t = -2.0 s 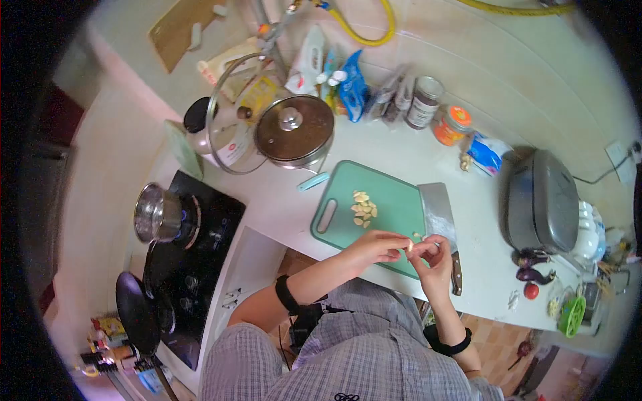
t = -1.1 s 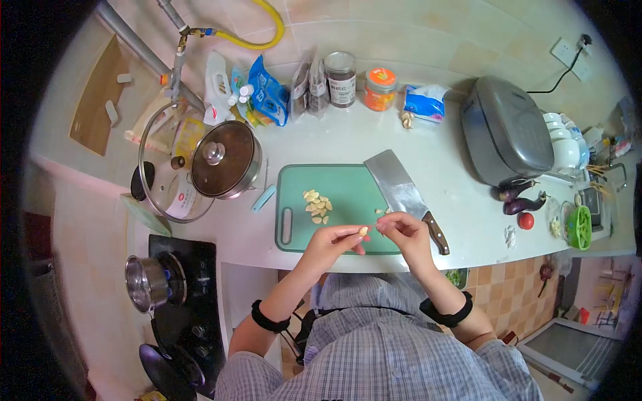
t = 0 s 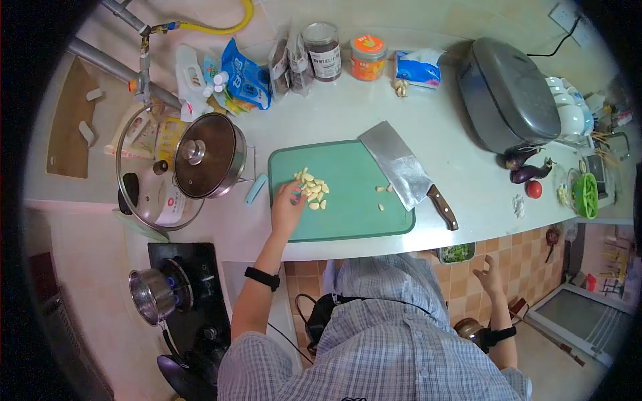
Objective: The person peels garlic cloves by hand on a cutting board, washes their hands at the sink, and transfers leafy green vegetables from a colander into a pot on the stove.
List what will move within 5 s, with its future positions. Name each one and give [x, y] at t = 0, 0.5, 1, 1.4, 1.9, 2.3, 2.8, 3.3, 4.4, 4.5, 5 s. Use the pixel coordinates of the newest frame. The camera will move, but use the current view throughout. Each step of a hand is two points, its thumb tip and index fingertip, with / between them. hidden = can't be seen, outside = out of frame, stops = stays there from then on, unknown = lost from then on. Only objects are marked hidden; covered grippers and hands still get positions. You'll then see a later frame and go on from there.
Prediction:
cleaver with wooden handle: [404, 172] [404, 172] [404, 172] [404, 172] [405, 171] [402, 175] [382, 208] [379, 212] [381, 216] [381, 216] [384, 221]
left hand: [305, 196]/[300, 187] [320, 202]/[310, 197] [339, 208]/[336, 197] [381, 196]/[381, 187] [387, 207]/[389, 193] [370, 214]/[370, 202] [274, 253]/[271, 255] [208, 336]/[212, 343] [211, 331]/[214, 340] stops
right hand: [481, 269]/[485, 256] [474, 270]/[476, 265] [469, 264]/[475, 260] [462, 262]/[464, 258] [439, 212]/[448, 201] [430, 217]/[441, 210] [415, 244]/[421, 260] [415, 242]/[423, 255] [417, 249]/[425, 262] [416, 251]/[424, 262] [418, 255]/[424, 267]

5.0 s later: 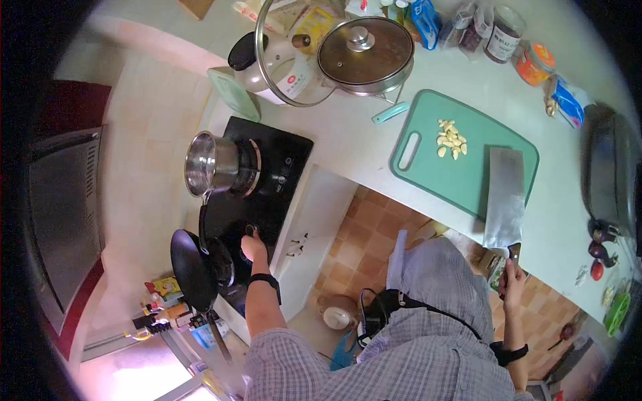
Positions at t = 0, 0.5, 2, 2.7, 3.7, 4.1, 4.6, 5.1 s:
cleaver with wooden handle: [506, 211] [504, 212] [522, 218] [522, 215] [492, 216] [544, 205] [540, 200] [534, 193]
black stove knob: [251, 231] [252, 231] [252, 231] [265, 240] hidden hidden hidden hidden
left hand: [257, 231]/[252, 239] [257, 230]/[253, 239] [258, 227]/[252, 240] [293, 203]/[292, 222] [412, 179]/[411, 171] [455, 200]/[455, 187] [496, 190]/[495, 179] [518, 169]/[519, 158]
right hand: [510, 260]/[507, 274] [507, 263]/[505, 275] [516, 267]/[510, 281] [509, 268]/[500, 278] [490, 255]/[480, 274] [541, 251]/[520, 274] [535, 250]/[520, 276] [524, 244]/[519, 273]

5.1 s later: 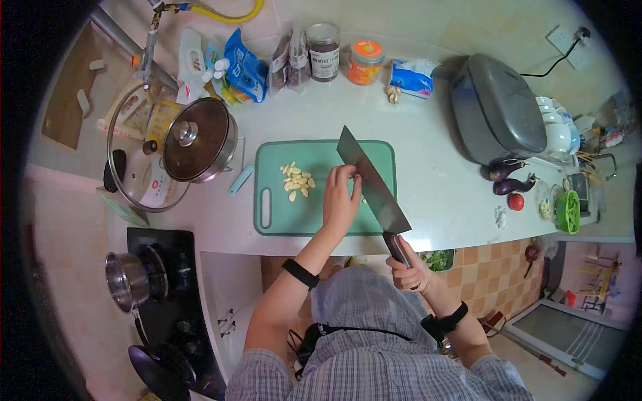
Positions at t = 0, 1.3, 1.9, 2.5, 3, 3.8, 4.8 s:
cleaver with wooden handle: [378, 194] [374, 228] [371, 235] [420, 204] [400, 201] [426, 195] [412, 177]
left hand: [357, 180]/[353, 170] [283, 196]/[281, 181] [290, 200]/[289, 186] [366, 207]/[363, 192] [346, 184]/[348, 183] [374, 162]/[367, 154] [364, 168]/[361, 164]
right hand: [401, 238]/[407, 266] [398, 260]/[397, 279] [393, 267]/[392, 285] [445, 243]/[435, 268] [420, 245]/[420, 273] [443, 236]/[435, 265] [438, 210]/[438, 232]

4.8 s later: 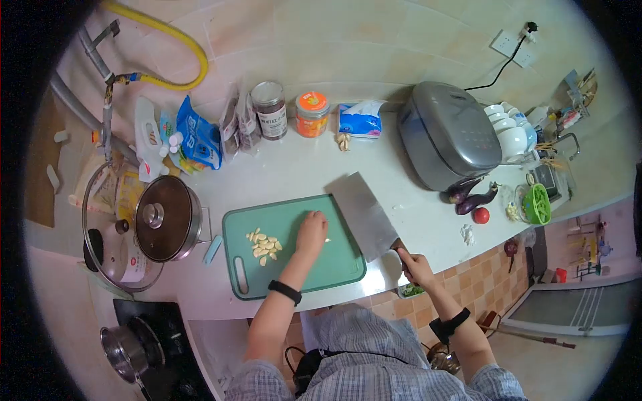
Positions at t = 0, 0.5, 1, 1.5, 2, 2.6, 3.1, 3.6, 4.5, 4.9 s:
cleaver with wooden handle: [372, 223] [351, 225] [346, 229] stops
garlic clove: hidden [293, 243] [349, 250] [420, 256] [455, 264] [497, 272] [507, 274] [507, 277] [505, 279] [501, 281]
left hand: [325, 223]/[322, 220] [290, 238]/[294, 235] [343, 246]/[349, 242] [412, 254]/[414, 252] [451, 268]/[452, 264] [493, 276]/[493, 279] [506, 276]/[505, 271] [506, 275]/[503, 277] stops
right hand: [402, 251]/[406, 270] [381, 256]/[393, 259] [374, 257]/[379, 250] [427, 264]/[424, 257] [461, 272]/[457, 265] [503, 276]/[500, 268] [510, 279]/[509, 271] [511, 283]/[510, 274] [507, 285]/[510, 273] [506, 284]/[503, 274]

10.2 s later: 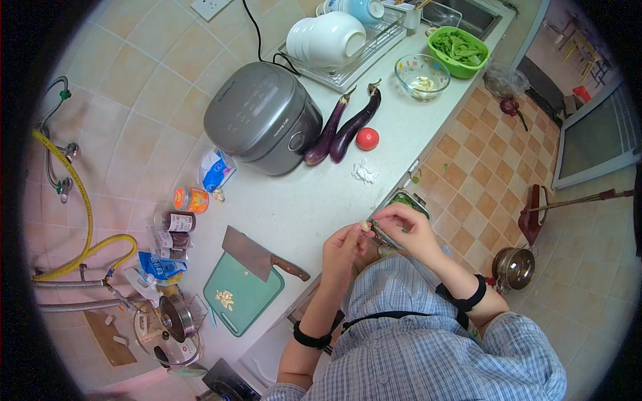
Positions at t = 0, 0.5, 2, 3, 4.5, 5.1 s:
garlic clove: [365, 227] [367, 225] [365, 236] [266, 275] hidden hidden
garlic clove: hidden hidden hidden hidden [221, 284] [243, 273]
left hand: [357, 227]/[368, 226] [364, 229]/[367, 225] [361, 236]/[363, 234] [265, 273]/[272, 273] [218, 286]/[225, 270] [241, 276]/[236, 252]
right hand: [382, 225]/[378, 217] [381, 229]/[381, 225] [373, 233]/[370, 228] [389, 232]/[391, 225] [259, 276]/[258, 267] [248, 275]/[243, 265]

